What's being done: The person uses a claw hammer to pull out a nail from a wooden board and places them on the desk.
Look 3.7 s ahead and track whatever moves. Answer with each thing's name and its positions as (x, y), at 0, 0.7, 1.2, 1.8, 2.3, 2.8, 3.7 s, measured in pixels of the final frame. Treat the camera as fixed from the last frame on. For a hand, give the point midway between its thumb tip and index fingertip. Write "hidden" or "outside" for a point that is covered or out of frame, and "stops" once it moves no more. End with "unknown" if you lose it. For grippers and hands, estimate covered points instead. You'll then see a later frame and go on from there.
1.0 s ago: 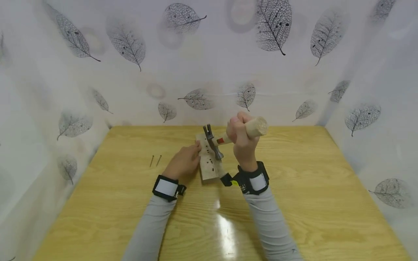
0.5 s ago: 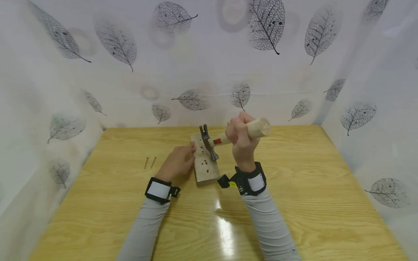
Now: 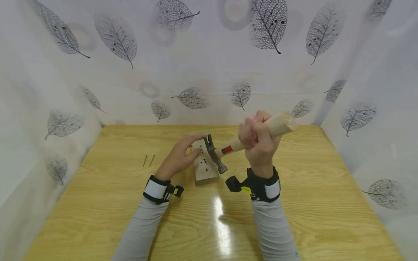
claw hammer with wooden handle: (240, 144) (247, 147) (245, 147) (254, 146) (254, 147) (256, 146) (294, 165)
small dark metal nail: hidden (204, 149) (204, 147) hidden hidden hidden (160, 160)
left hand: (202, 143) (207, 153) (204, 149) (168, 141) (160, 156) (158, 155) (157, 149)
right hand: (254, 128) (265, 128) (260, 127) (262, 122) (263, 122) (265, 120) (298, 117)

